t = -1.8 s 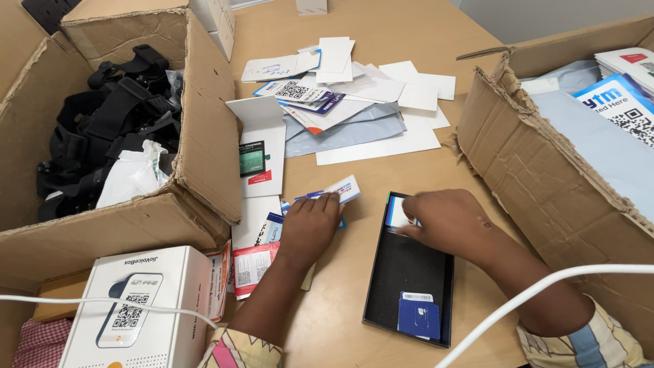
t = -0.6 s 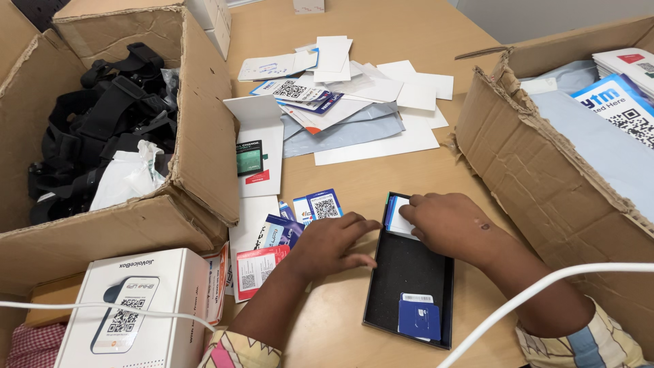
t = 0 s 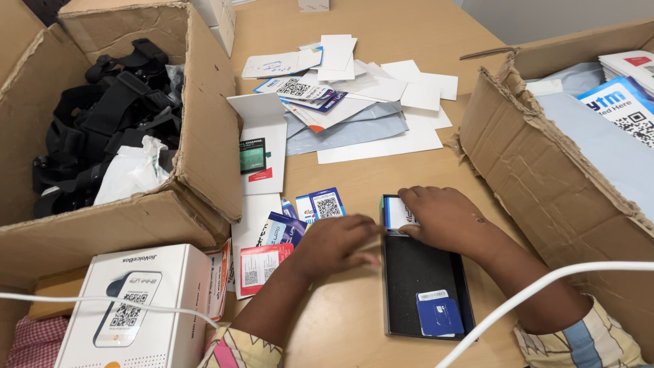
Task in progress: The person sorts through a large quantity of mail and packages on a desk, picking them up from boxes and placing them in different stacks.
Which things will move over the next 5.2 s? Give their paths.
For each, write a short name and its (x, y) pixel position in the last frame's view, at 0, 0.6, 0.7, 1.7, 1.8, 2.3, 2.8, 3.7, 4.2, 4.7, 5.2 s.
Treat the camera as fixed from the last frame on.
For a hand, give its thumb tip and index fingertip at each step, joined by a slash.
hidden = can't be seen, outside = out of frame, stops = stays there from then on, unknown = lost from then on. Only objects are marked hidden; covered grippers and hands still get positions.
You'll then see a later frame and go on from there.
small Paytm UPI card: (399, 214) (426, 218) (426, 218) (426, 218) (426, 218) (426, 218) (426, 218) (426, 218) (426, 218) hidden hidden
few blue Paytm QR cards: (323, 205) (333, 219) (335, 222) (353, 218) (359, 208) (369, 194) (355, 212) (347, 220) (387, 198) (400, 214) (395, 211)
left hand: (377, 262)/(378, 228) (346, 227)/(316, 197) (345, 225)/(318, 196) (360, 223)/(341, 184) (360, 222)/(340, 177) (361, 233)/(362, 190) (317, 208)/(348, 186) (330, 213)/(344, 182) (340, 218)/(345, 179) (354, 206)/(347, 180) (391, 260)/(374, 199)
right hand: (404, 230)/(405, 195) (402, 230)/(406, 200) (403, 231)/(406, 201) (369, 224)/(370, 216) (373, 216)/(374, 209) (385, 204)/(386, 193) (369, 236)/(362, 220) (365, 252)/(353, 229) (409, 207)/(401, 195) (426, 230)/(417, 221) (401, 237)/(392, 191)

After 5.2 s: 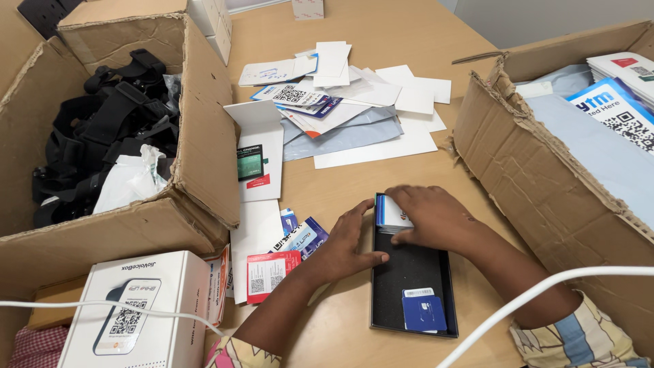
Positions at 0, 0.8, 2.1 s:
yellow and purple card: (314, 240) (325, 272) (317, 176)
left hand: (388, 261)/(370, 200) (321, 268)/(308, 229) (308, 195)/(292, 155)
right hand: (398, 238)/(389, 192) (398, 233)/(389, 190) (384, 235)/(384, 179)

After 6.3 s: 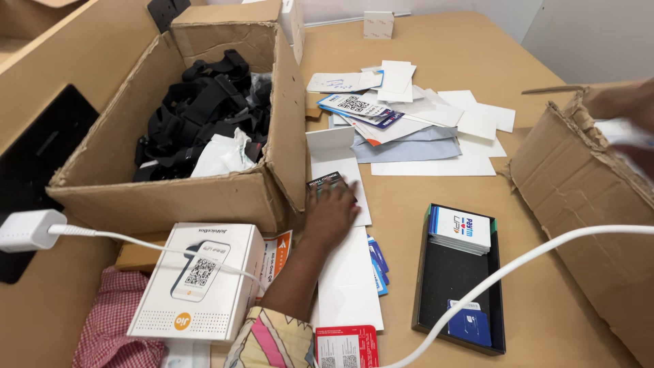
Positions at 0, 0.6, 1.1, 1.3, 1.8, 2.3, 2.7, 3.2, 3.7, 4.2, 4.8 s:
white L-shaped QR stand: (335, 169) (335, 169) (335, 167) (348, 146) (500, 120) outside outside outside outside outside outside
black and green card: (327, 187) (320, 199) (321, 195) (322, 190) (329, 196) (307, 197) (314, 197) (320, 191) (322, 187) stops
left hand: (361, 209)/(350, 185) (367, 215)/(347, 199) (369, 213)/(349, 193) (374, 215)/(348, 187) (370, 218)/(356, 194) (343, 220)/(335, 199) (347, 220)/(339, 198) (350, 216)/(344, 195) (351, 213)/(346, 192) stops
right hand: (606, 225)/(566, 195) (366, 171)/(349, 146) (341, 133)/(337, 134) (362, 98)/(357, 98) unknown

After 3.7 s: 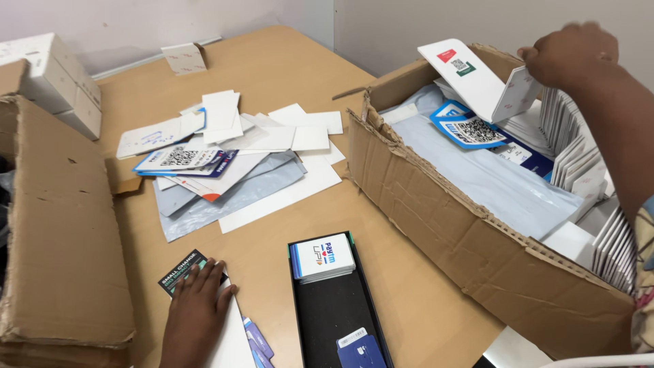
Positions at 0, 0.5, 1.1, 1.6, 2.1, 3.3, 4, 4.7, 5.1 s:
white L-shaped QR stand: (480, 82) (485, 89) (490, 96) (495, 111) stops
black and green card: (185, 274) (186, 272) (186, 270) (186, 265) (213, 268) hidden hidden hidden hidden
long white flat card: (231, 339) (231, 339) (231, 339) (231, 339) outside outside (456, 119) (457, 115) (466, 146)
left hand: (233, 288)/(219, 264) (233, 286)/(219, 263) (233, 286)/(220, 261) (235, 279)/(218, 254) (258, 290)/(221, 269) (190, 293)/(177, 257) (222, 325)/(214, 267) (236, 304)/(227, 263) (235, 304)/(225, 263)
right hand: (518, 53)/(535, 57) (509, 109)/(532, 103) (523, 93)/(539, 86) (488, 133)/(479, 100) (443, 209)/(415, 162) outside (518, 81)/(482, 65) (533, 97)/(500, 84) (494, 170)/(458, 145)

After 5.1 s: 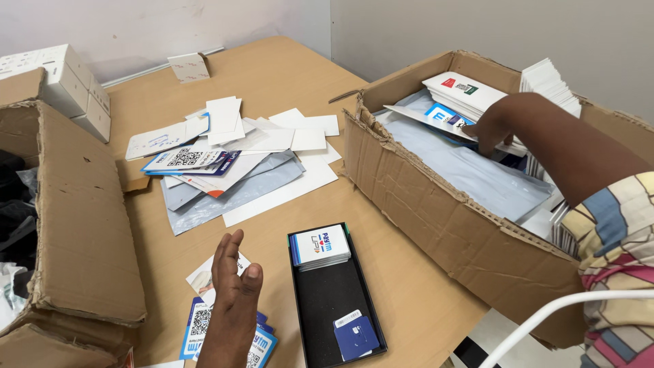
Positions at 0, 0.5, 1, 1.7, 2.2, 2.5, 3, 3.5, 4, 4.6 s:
long white flat card: (450, 128) (454, 137) (463, 145) (460, 141) (405, 146) stops
bunch of blue and white Paytm cards: (260, 342) (260, 342) (260, 342) (260, 342) (260, 342) (273, 332) (269, 316) (250, 288) (244, 307) (260, 294)
left hand: (250, 258)/(238, 234) (237, 257)/(225, 232) (235, 259)/(224, 233) (223, 258)/(215, 230) (258, 303)/(228, 259) (253, 365)/(235, 304) (254, 356)/(232, 302) (226, 311)/(218, 285) (225, 316)/(217, 300) (253, 329)/(233, 300)
right hand: (480, 157)/(447, 136) (452, 144)/(447, 126) (449, 143)/(488, 142) (452, 138)/(472, 130) (445, 145)/(469, 145) unknown

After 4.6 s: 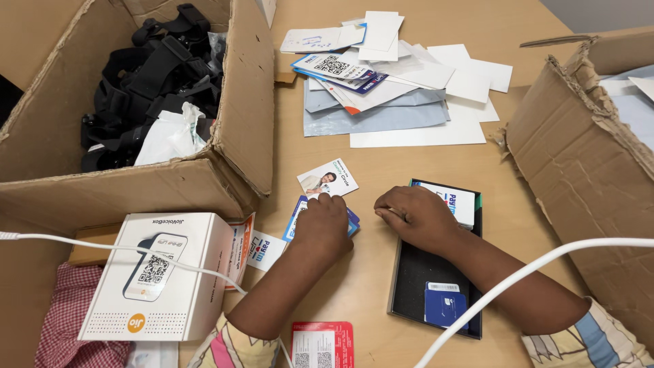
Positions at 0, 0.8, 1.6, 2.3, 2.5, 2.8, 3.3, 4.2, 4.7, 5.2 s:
bunch of blue and white Paytm cards: (342, 219) (376, 203) (382, 188) (395, 219) (395, 220) (389, 209) (373, 187) (382, 179) (393, 180) (373, 185)
left hand: (343, 243)/(332, 211) (370, 187)/(384, 171) (366, 183)/(376, 176) (393, 230)/(403, 228) (402, 236)/(406, 237) (378, 211)/(385, 206) (364, 178)/(359, 164) (370, 186)/(360, 171) (372, 187)/(370, 175) (322, 167)/(335, 144)
right hand: (381, 213)/(379, 208) (375, 238)/(390, 160) (395, 191)/(393, 171) (411, 190)/(392, 173) (419, 182)/(403, 170) (422, 182)/(409, 169) (399, 198)/(394, 176) (416, 181)/(414, 159) (416, 177)/(423, 157) (403, 187)/(406, 159)

